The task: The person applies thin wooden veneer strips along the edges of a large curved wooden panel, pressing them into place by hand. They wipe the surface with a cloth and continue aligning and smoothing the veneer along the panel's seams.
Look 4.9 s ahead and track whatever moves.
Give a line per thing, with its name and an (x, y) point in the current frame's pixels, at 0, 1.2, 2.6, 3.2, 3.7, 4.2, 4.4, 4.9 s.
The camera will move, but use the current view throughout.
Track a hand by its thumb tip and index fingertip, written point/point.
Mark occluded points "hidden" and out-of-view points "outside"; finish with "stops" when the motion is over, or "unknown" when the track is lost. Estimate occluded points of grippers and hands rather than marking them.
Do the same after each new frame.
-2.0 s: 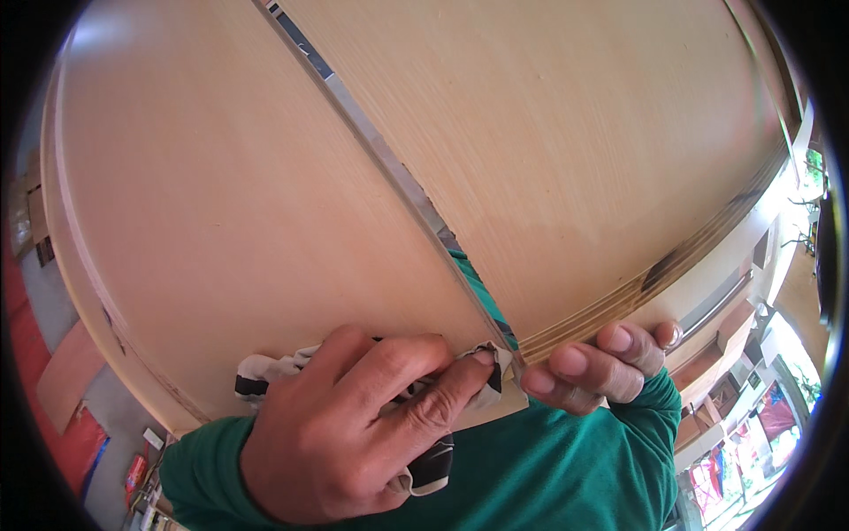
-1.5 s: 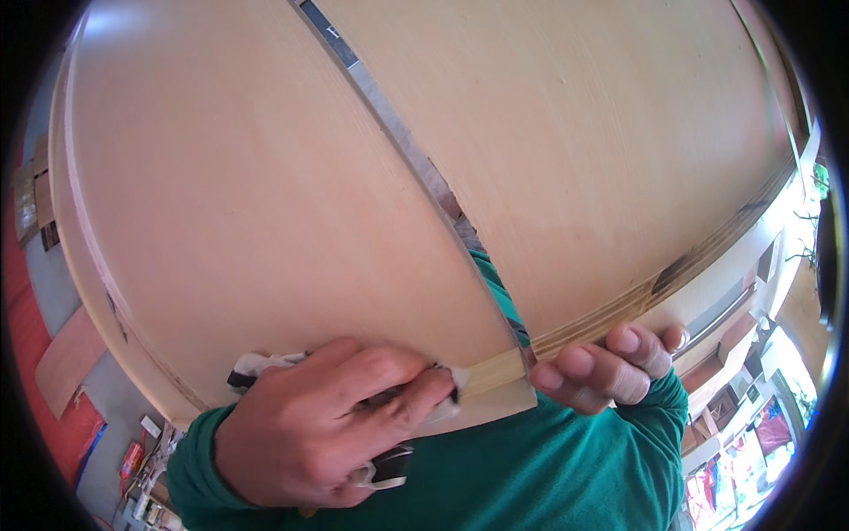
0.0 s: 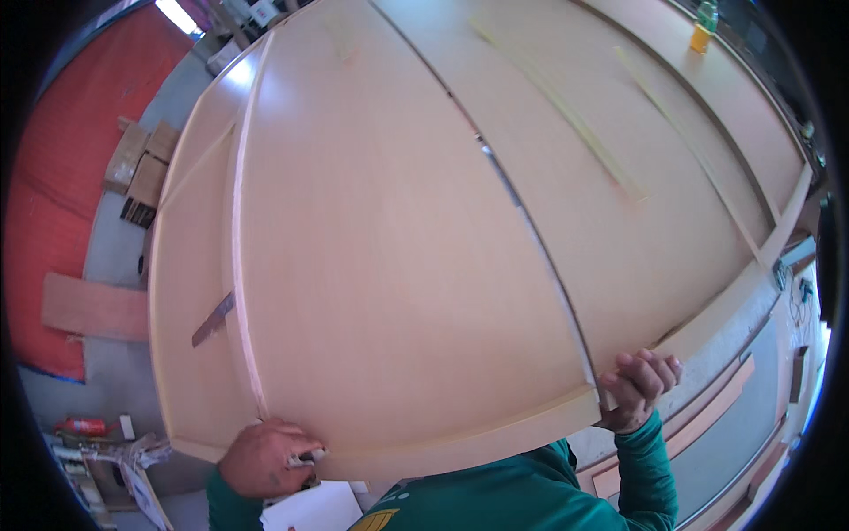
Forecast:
white cloth with black stripes: (305, 458) (435, 432) (309, 443) (436, 418) (405, 263) (376, 197) stops
left hand: (309, 468)/(322, 446) (454, 441)/(508, 404) (325, 467)/(339, 438) (479, 431)/(504, 394) (481, 225)/(434, 187) (411, 174)/(421, 159) (442, 174)/(466, 160) (476, 362)/(421, 341)
right hand: (583, 390)/(600, 381) (548, 424)/(588, 366) (603, 371)/(648, 310) (596, 381)/(623, 324) (615, 418)/(642, 340) (795, 309)/(793, 295) unknown

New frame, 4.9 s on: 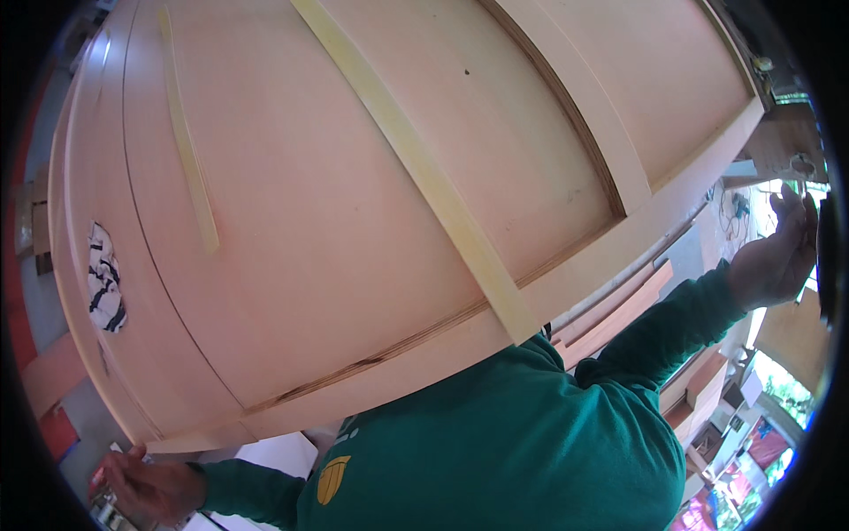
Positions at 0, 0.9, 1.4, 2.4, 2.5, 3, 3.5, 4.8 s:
thin pale wooden veneer strip: (414, 159) (414, 159) (414, 159) (392, 116) (398, 127) (305, 111) (275, 114) (311, 257)
left hand: (114, 460)/(101, 450) (432, 265)/(512, 218) (461, 251)/(467, 180) (427, 147)/(368, 151) (399, 92)/(358, 132) outside unknown
right hand: (795, 207)/(793, 191) (731, 150)/(733, 136) (738, 148)/(737, 133) (468, 283)/(530, 260) (468, 287)/(534, 262) (408, 384)/(481, 349) (401, 418)/(439, 356) (709, 145)/(695, 123)

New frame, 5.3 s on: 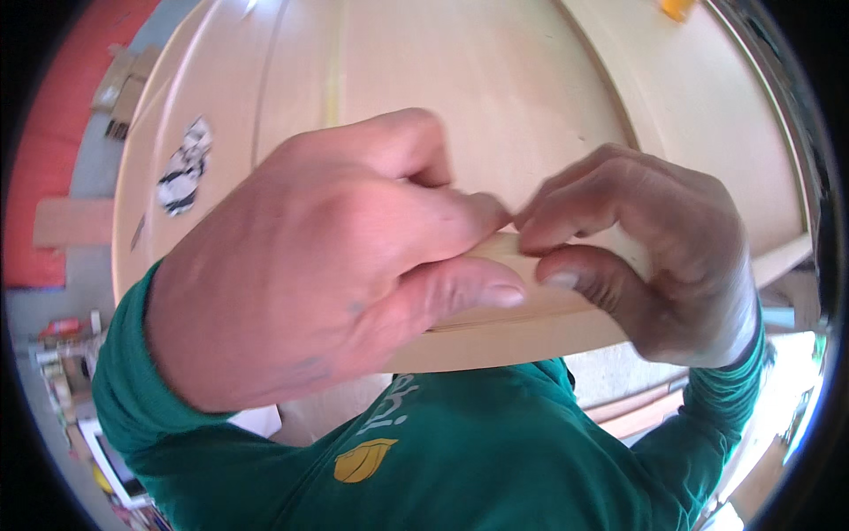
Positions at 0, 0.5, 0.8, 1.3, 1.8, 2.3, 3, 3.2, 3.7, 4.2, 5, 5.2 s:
thin pale wooden veneer strip: (501, 250) (379, 199) (503, 287) (503, 276) (454, 237) (452, 258) (408, 335) (422, 312) (480, 308) (522, 285) (498, 323) (466, 331)
left hand: (489, 316)/(490, 211) (294, 276)/(308, 195) (347, 339)/(370, 295) (345, 316)/(350, 276) (323, 315)/(321, 271) (289, 311)/(294, 267) (283, 357)/(280, 329) (266, 350)/(256, 323) (315, 363)/(297, 329) (324, 385)/(332, 371) (322, 303)/(325, 290) (324, 306)/(331, 292)
right hand: (535, 287)/(551, 235) (614, 218)/(604, 206) (618, 252)/(599, 250) (614, 266)/(600, 259) (631, 274)/(635, 240) (630, 294)/(623, 272) (528, 326)/(527, 312) (560, 315)/(563, 302) (610, 314)/(605, 300) (601, 364)/(598, 351) (597, 328)/(599, 322) (578, 325)/(584, 322)

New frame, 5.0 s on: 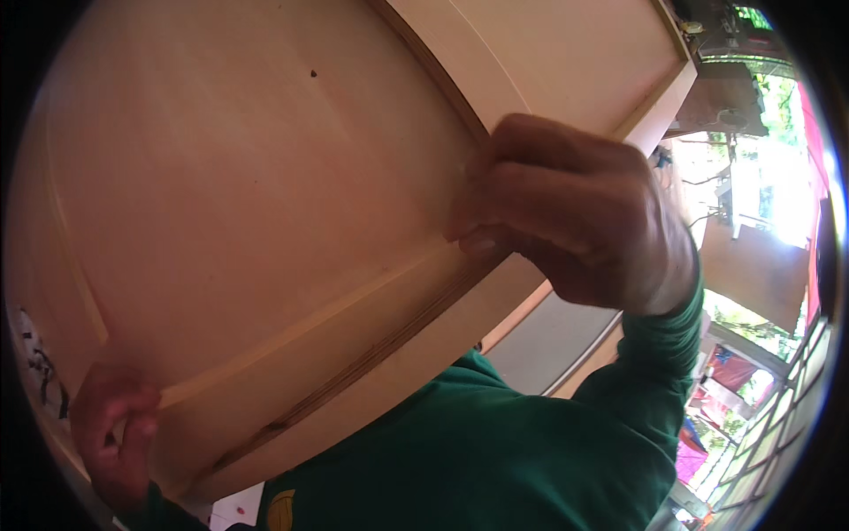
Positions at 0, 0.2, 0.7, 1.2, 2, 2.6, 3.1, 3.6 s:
thin pale wooden veneer strip: (312, 323) (281, 363) (310, 322) (449, 282) (465, 273) (470, 263) stops
left hand: (148, 421)/(139, 406) (153, 423)/(144, 404) (326, 305)/(317, 277) (399, 302)/(403, 321) (420, 313)/(426, 312) (420, 302)/(421, 314) (417, 294)/(438, 287) (432, 295)/(443, 284)
right hand: (478, 232)/(476, 225) (439, 252)/(448, 247) (398, 277)/(400, 274) (612, 166)/(615, 149) (586, 170)/(587, 151) (543, 228)/(546, 206) (542, 226)/(546, 201) (526, 266)/(520, 208)

